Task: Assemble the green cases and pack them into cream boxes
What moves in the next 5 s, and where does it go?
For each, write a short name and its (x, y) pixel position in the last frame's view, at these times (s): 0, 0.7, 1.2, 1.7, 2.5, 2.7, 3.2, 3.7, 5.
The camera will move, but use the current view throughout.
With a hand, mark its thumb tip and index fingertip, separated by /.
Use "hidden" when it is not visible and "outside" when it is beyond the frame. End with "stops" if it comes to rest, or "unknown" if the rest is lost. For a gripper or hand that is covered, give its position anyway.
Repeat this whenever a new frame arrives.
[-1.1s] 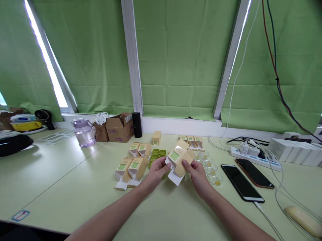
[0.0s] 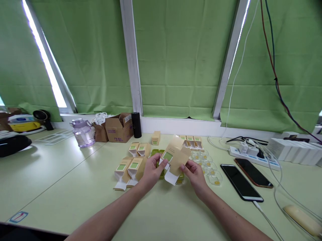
cream cardboard box with green label: (175, 158) (178, 163) (171, 149) (168, 135) (175, 140) stops
green case shell: (179, 176) (179, 176) (179, 176) (179, 176) (179, 176) (179, 176) (179, 176) (180, 173) (182, 161)
clear plastic case cover: (179, 182) (179, 182) (179, 182) (179, 182) (179, 182) (179, 182) (179, 182) (179, 180) (183, 166)
left hand: (169, 160)/(167, 163) (162, 162)/(171, 162) (161, 153)/(164, 152) (166, 133)/(165, 138) (175, 139)/(172, 138) unknown
right hand: (180, 164)/(177, 163) (179, 166)/(179, 161) (182, 163)/(182, 163) (182, 163)/(181, 164) (182, 163)/(181, 165) (182, 163)/(181, 165) (188, 159)/(187, 159) (187, 160)/(186, 161) (188, 159)/(180, 164)

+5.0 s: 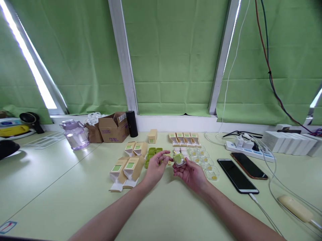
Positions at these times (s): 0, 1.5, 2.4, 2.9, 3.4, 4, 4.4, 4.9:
green case shell: (178, 159) (173, 161) (174, 165) (164, 156) (163, 156) (163, 157) (163, 157) (166, 160)
clear plastic case cover: (179, 164) (178, 163) (179, 167) (177, 165) (194, 173) (201, 173) hidden hidden
left hand: (170, 157)/(170, 153) (170, 157)/(168, 159) (170, 163)/(171, 166) (162, 151)/(160, 154) (161, 150)/(158, 154) (162, 151)/(159, 156) (163, 153)/(159, 158) (166, 158)/(162, 161)
right hand: (185, 157)/(177, 162) (176, 169)/(178, 156) (175, 171)/(177, 156) (178, 169)/(178, 163) (199, 175)/(195, 177) (208, 176)/(205, 173) (192, 161)/(187, 153) (176, 165)/(168, 156)

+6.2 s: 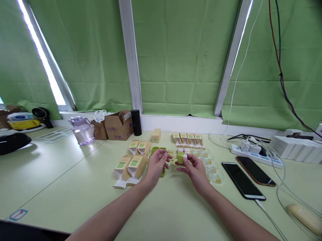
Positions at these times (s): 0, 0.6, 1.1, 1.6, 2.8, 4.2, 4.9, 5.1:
white rounded insert: (185, 158) (181, 160) (179, 161) stops
left hand: (170, 152)/(167, 154) (177, 159)/(175, 153) (178, 161)/(178, 156) (176, 163)/(179, 157) stops
right hand: (184, 157)/(183, 157) (179, 163)/(182, 154) (179, 164)/(181, 154) (180, 165)/(177, 156) stops

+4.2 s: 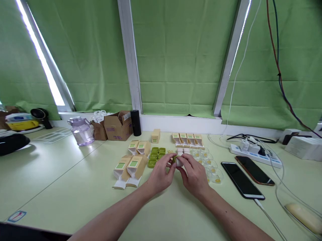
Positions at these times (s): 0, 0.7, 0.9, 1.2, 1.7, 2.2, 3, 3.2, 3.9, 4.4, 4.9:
green case shell: (175, 160) (175, 161) (175, 161) (175, 161) (174, 162) (176, 160) (169, 154) stops
white rounded insert: (179, 162) (179, 163) (178, 163) (178, 163) (180, 162) (181, 160) (189, 154) (189, 154) (190, 154) (188, 156) (183, 163)
left hand: (175, 164)/(177, 156) (175, 164)/(178, 157) (174, 164)/(178, 158) (174, 163)/(179, 159) (179, 167)/(179, 156) (180, 164)/(179, 155) (170, 157)/(169, 149) stops
right hand: (181, 165)/(177, 157) (180, 166)/(175, 157) (180, 166)/(175, 157) (180, 166)/(175, 156) (180, 164)/(178, 158) (180, 161)/(178, 158) (193, 151)/(188, 153) (193, 152)/(186, 153) (189, 155)/(188, 149) (185, 160)/(189, 151) (188, 168)/(181, 160)

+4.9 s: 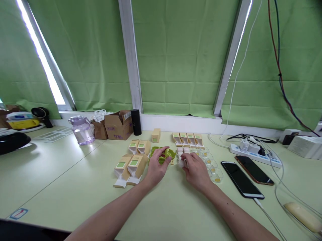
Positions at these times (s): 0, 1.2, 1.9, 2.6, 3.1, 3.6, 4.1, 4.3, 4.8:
green case shell: (170, 154) (170, 154) (170, 154) (174, 159) (178, 163) (181, 161) stops
small cream plastic loop: (168, 153) (168, 153) (168, 153) hidden hidden (185, 165) (176, 161) stops
left hand: (170, 156)/(169, 148) (170, 156)/(169, 148) (170, 156)/(169, 148) (176, 164)/(172, 154) (182, 170)/(174, 160) (177, 165)/(171, 159) (175, 164)/(174, 160) (174, 164)/(175, 159) (175, 163)/(177, 160)
right hand: (188, 167)/(181, 159) (189, 167)/(183, 163) (189, 167)/(183, 162) (179, 167)/(178, 154) stops

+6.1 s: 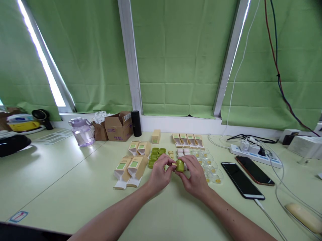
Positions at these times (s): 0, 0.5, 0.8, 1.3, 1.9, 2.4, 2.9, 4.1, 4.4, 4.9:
left hand: (174, 165)/(175, 167) (174, 165)/(176, 167) (174, 165)/(176, 167) (175, 166)/(177, 160) (177, 166)/(177, 155) (177, 168)/(177, 157) (177, 169)/(178, 159) (176, 170)/(181, 162) stops
right hand: (179, 170)/(178, 161) (179, 170)/(177, 161) (179, 170)/(178, 161) (182, 168)/(179, 157) (182, 170)/(178, 154) (184, 168)/(179, 158) (184, 166)/(179, 162) (184, 165)/(180, 168) stops

